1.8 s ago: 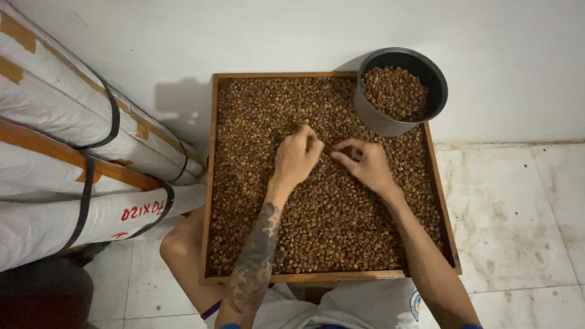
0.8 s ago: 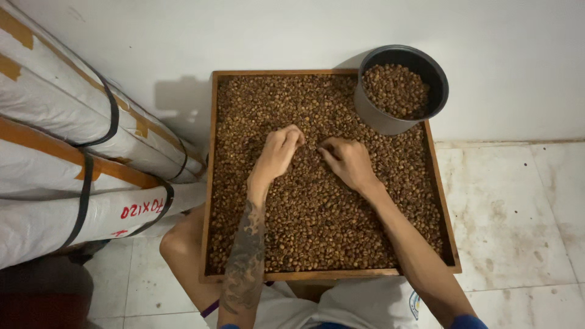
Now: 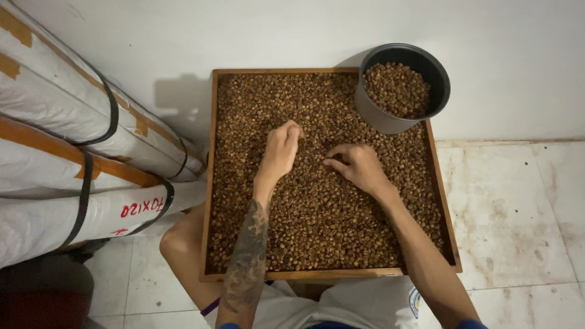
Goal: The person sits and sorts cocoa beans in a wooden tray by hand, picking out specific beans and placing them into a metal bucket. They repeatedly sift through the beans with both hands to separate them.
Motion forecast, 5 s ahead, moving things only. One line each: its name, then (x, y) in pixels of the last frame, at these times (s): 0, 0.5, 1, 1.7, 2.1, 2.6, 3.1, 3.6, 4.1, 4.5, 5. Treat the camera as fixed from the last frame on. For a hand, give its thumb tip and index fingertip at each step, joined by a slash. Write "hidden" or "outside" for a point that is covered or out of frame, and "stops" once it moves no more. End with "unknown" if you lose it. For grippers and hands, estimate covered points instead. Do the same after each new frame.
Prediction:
left hand: (292, 127)/(302, 141) (364, 154)/(355, 159) (318, 124)/(323, 128) (305, 121)/(311, 120) (292, 117)/(299, 115) (279, 112)/(287, 112) (285, 123)/(284, 122) (305, 134)/(302, 129) (293, 120)/(289, 124) (280, 123)/(286, 118) (300, 118)/(299, 120)
right hand: (324, 161)/(327, 156) (334, 144)/(332, 152) (465, 74)/(425, 100) (372, 202)/(386, 170) (278, 214)/(278, 176) (289, 165)/(293, 122) (347, 219)/(343, 176) (358, 153)/(358, 144) (331, 133)/(330, 131) (320, 114)/(316, 116) (334, 125)/(330, 121)

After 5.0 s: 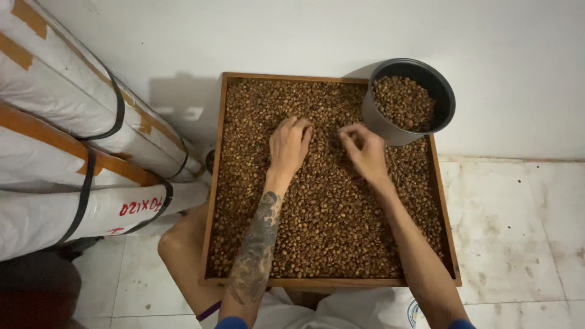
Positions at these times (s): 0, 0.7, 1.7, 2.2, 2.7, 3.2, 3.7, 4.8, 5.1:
left hand: (310, 125)/(308, 127) (319, 144)/(319, 136) (303, 134)/(299, 144) (296, 130)/(292, 138) (285, 128)/(288, 144) (302, 146)/(300, 141) (278, 118)/(284, 140) (287, 139)/(283, 159) (295, 165)/(288, 163)
right hand: (342, 133)/(339, 130) (361, 128)/(351, 138) (314, 159)/(314, 155) (318, 155)/(320, 151) (324, 149)/(323, 147) (319, 159)/(318, 152) (325, 156)/(319, 155) (313, 173)/(309, 170) (313, 169)/(311, 166)

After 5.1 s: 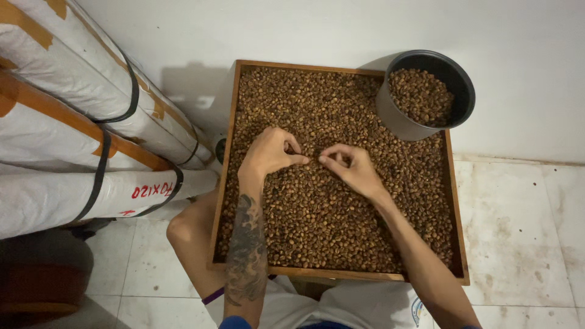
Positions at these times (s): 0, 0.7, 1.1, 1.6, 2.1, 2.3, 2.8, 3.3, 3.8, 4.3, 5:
left hand: (305, 156)/(298, 154) (307, 151)/(304, 156) (294, 116)/(289, 147) (357, 141)/(355, 135) (314, 115)/(314, 117) (315, 116)/(315, 117) (297, 108)/(299, 108) (258, 101)/(267, 101) (273, 110)/(273, 110) (347, 132)/(324, 104) (382, 228)/(383, 192)
right hand: (323, 160)/(322, 158) (334, 143)/(329, 146) (321, 160)/(317, 155) (344, 140)/(345, 150) (449, 88)/(436, 111) (414, 66)/(403, 74) (381, 218)/(391, 180) (275, 233)/(269, 192) (308, 146)/(312, 114) (356, 207)/(349, 180) (379, 178)/(380, 163)

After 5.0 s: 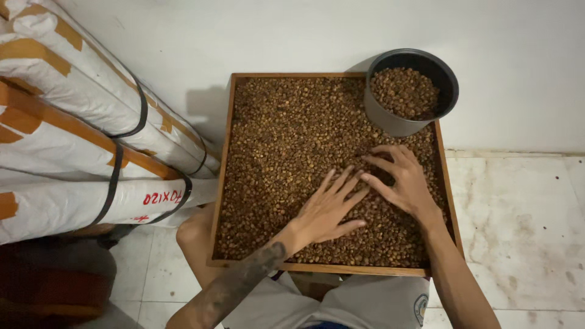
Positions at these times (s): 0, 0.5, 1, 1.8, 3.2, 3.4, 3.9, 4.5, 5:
left hand: (367, 223)/(369, 188) (326, 179)/(319, 146) (339, 134)/(334, 111) (317, 173)/(301, 137) (324, 151)/(310, 132) (316, 131)/(315, 122) (332, 159)/(328, 157) (315, 147)/(320, 148) (323, 151)/(323, 154)
right hand: (363, 175)/(364, 160) (344, 193)/(345, 165) (343, 189)/(350, 147) (364, 159)/(364, 144) (362, 158)/(364, 153) (342, 170)/(344, 163) (363, 134)/(357, 134) (339, 166)/(338, 165) (347, 155)/(347, 153)

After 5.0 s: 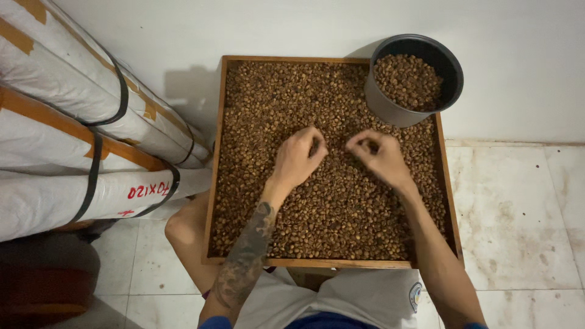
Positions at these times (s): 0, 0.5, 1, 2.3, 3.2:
left hand: (323, 142)/(323, 145) (318, 137)/(317, 147) (319, 147)/(319, 142) (299, 133)/(298, 129) (302, 127)/(305, 143)
right hand: (349, 147)/(349, 144) (370, 134)/(360, 139) (358, 143)/(352, 142) (331, 152)/(331, 145) (321, 144)/(323, 140)

